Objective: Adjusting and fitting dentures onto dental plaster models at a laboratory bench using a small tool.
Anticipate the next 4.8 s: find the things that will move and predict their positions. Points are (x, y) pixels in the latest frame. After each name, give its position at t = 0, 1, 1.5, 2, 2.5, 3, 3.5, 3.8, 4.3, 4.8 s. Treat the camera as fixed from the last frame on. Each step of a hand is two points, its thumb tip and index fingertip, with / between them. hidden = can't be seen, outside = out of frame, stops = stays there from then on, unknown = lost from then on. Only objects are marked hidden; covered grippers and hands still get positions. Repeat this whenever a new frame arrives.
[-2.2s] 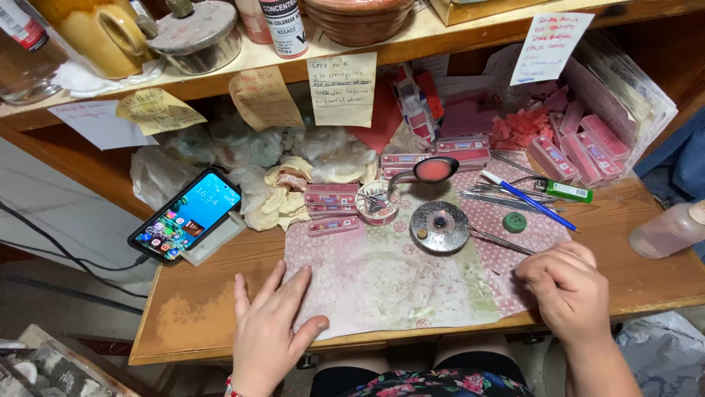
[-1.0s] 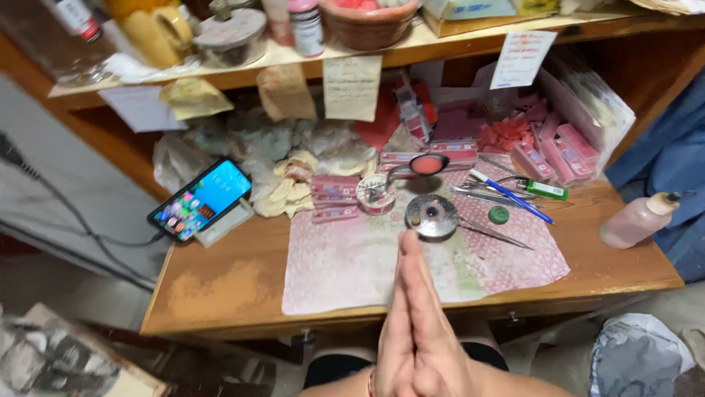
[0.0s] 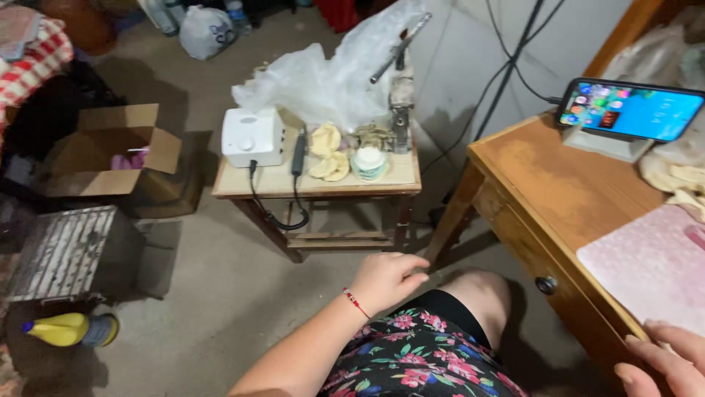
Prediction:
metal articulator with mint-green dental casts: (370, 159) (377, 155) (479, 180) (674, 225) (662, 224) (662, 220) (665, 223) (671, 222) stops
left hand: (425, 277)/(427, 265) (382, 178)/(381, 136) (484, 221)/(483, 133) (697, 270)/(675, 179) (676, 185)/(673, 181) (670, 190)/(682, 167) (684, 184)/(697, 170) (675, 194)/outside (676, 182)/(703, 172) outside/(700, 180)
right hand: (618, 358)/(622, 345) (547, 305)/(549, 298) (546, 305)/(562, 274) (654, 283)/(702, 256) (657, 275)/(692, 253) (660, 275)/(698, 252) (643, 276)/(695, 251) (644, 276)/(695, 251) (658, 273)/(702, 250) (654, 274)/(699, 250)

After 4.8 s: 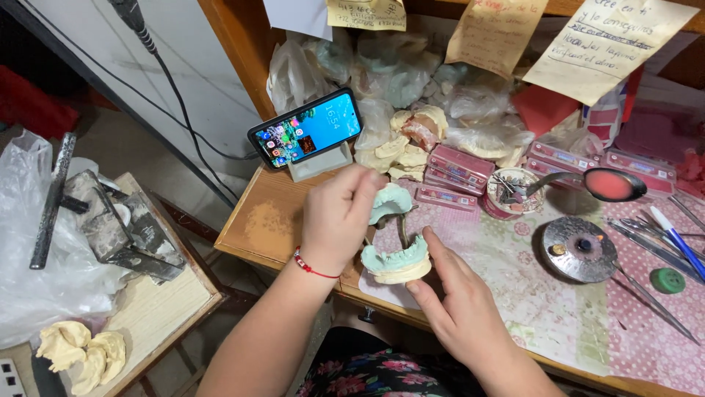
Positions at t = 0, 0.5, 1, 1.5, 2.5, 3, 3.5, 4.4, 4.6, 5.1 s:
clear plastic bag: outside outside outside outside outside outside outside outside outside (160, 207)
left hand: (372, 175)/(380, 186) (388, 192)/(383, 188) (309, 240)/(324, 217) (246, 366)/(249, 363) outside outside outside outside outside (150, 218)/(126, 172)
right hand: (412, 283)/(426, 231) (411, 284)/(427, 232) (413, 285)/(427, 232) (397, 247)/(408, 223) (329, 356)/(324, 333) (325, 359)/(321, 337) (331, 360)/(324, 336) (325, 368)/(316, 346) (325, 381)/(316, 355) (336, 382)/(322, 364)

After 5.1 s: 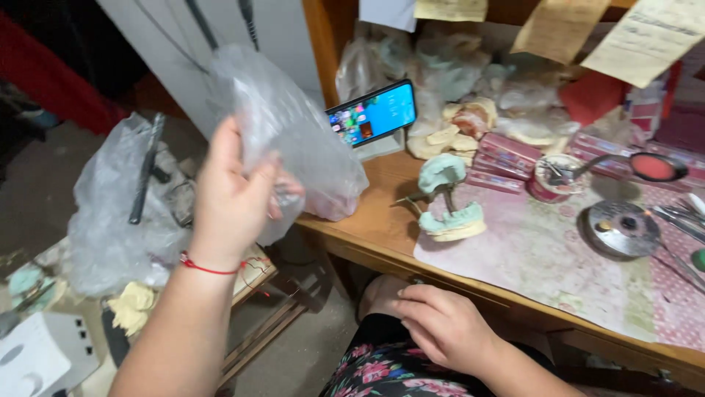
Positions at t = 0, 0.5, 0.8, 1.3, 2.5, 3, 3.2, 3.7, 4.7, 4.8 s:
clear plastic bag: (295, 143) (274, 156) (284, 174) (341, 183) (341, 176) (335, 177) (336, 179) (342, 168) stops
white handwritten paper note: hidden hidden hidden hidden (337, 183) (333, 183) (335, 184) (320, 209) (328, 276) (329, 278)
pink upper denture: hidden hidden hidden (308, 206) (323, 199) hidden hidden hidden hidden hidden
left hand: (275, 159)/(257, 122) (324, 241)/(316, 251) (298, 254)/(302, 252) (295, 223)/(287, 219) (328, 212)/(336, 193) (320, 183)/(317, 176) (322, 185)/(324, 175) (301, 198)/(311, 206) (318, 291)/(307, 256) (318, 291)/(306, 255)
right hand: (408, 321)/(395, 306) (333, 266)/(298, 249) (342, 282)/(366, 273) (389, 188)/(390, 191) (387, 208)/(381, 210) (347, 221)/(335, 204) (354, 228)/(342, 206) (355, 208)/(349, 187) (342, 287)/(343, 287) (339, 291)/(346, 292)

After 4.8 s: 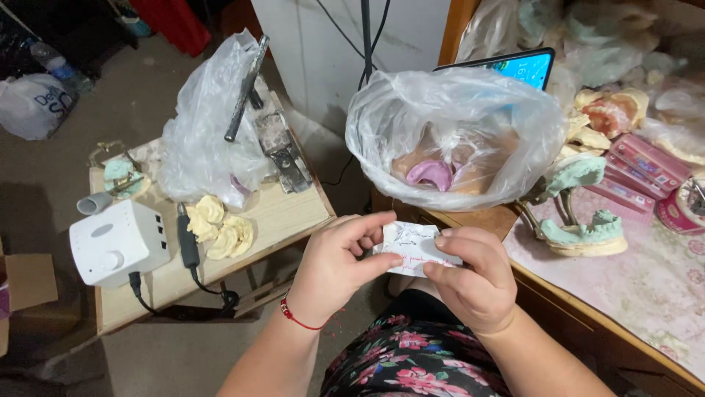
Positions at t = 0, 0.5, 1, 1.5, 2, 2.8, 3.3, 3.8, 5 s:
white handwritten paper note: (416, 248) (420, 258) (408, 244) (386, 240) (382, 241) (426, 279) (461, 122) (440, 141) (440, 141)
left hand: (398, 257)/(394, 218) (388, 253)/(384, 235) (373, 241)/(360, 226) (349, 227)/(337, 219) (325, 213)/(334, 229) (414, 307)/(408, 286) (453, 138)/(449, 138) (462, 184)/(442, 163) (233, 259)/(231, 236)
right hand: (426, 264)/(432, 267) (446, 262)/(479, 228) (443, 254)/(470, 221) (431, 273)/(453, 257) (431, 275)/(454, 259) (436, 272)/(456, 283) (446, 290)/(442, 286) (440, 299)/(437, 293) (408, 287)/(407, 271)

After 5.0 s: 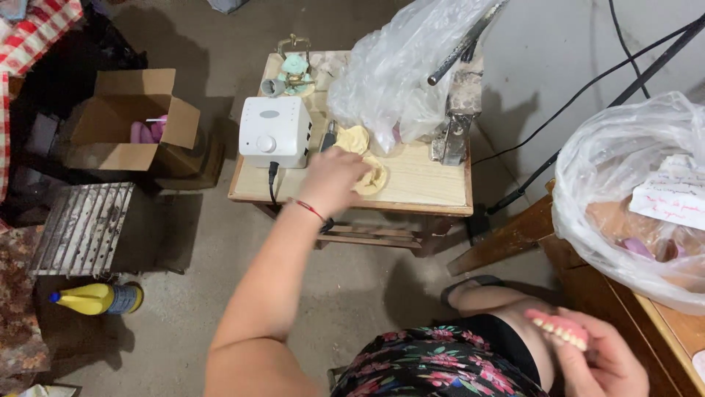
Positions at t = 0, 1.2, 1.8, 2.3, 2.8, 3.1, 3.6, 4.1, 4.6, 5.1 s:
pink upper denture: (557, 329) (535, 328) (560, 327) outside outside outside outside stops
yellow plaster upper-jaw model: (370, 176) (402, 176) (468, 254) (604, 337) outside outside outside outside outside outside
left hand: (365, 198)/(373, 175) (410, 198)/(386, 171) (483, 275)/(478, 242) (595, 375)/(605, 310) outside outside outside outside outside outside
right hand: (550, 331)/(557, 315) (535, 333)/(537, 314) (563, 337)/(575, 316) outside/(669, 382) outside outside outside outside outside outside

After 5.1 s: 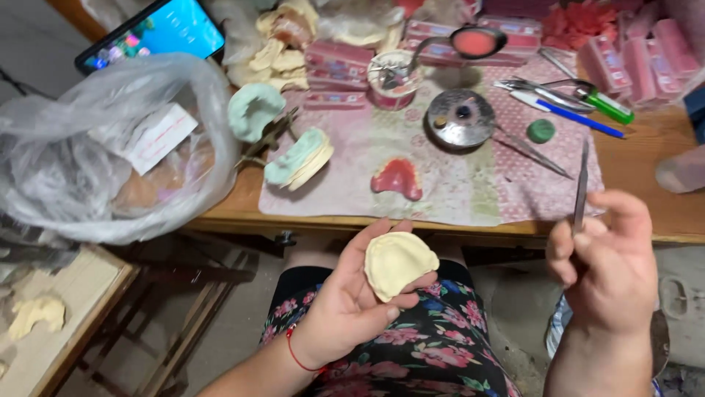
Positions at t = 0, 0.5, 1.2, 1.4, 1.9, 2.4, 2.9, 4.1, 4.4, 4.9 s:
yellow plaster upper-jaw model: (399, 264) (375, 277) (361, 282) (360, 282) (361, 285) (360, 285) (365, 288) (370, 286) stops
slim metal carving tool: (580, 198) (610, 275) (454, 319) (469, 333) (435, 339) (432, 336) (436, 334) (455, 285) (462, 276) (454, 253)
left hand: (398, 308)/(390, 229) (380, 321)/(367, 246) (365, 331)/(357, 246) (362, 331)/(357, 246) (366, 332)/(358, 249) (368, 329)/(357, 250) (372, 331)/(365, 253) (370, 327)/(372, 245) (372, 327)/(375, 246) (365, 326)/(382, 252)
right hand: (583, 237)/(591, 205) (612, 292)/(589, 255) (436, 321)/(432, 306) (447, 333)/(452, 322) (404, 333)/(417, 333) (402, 325)/(413, 327) (405, 326)/(416, 325) (423, 284)/(443, 280) (428, 278)/(447, 272) (422, 265)/(437, 259)

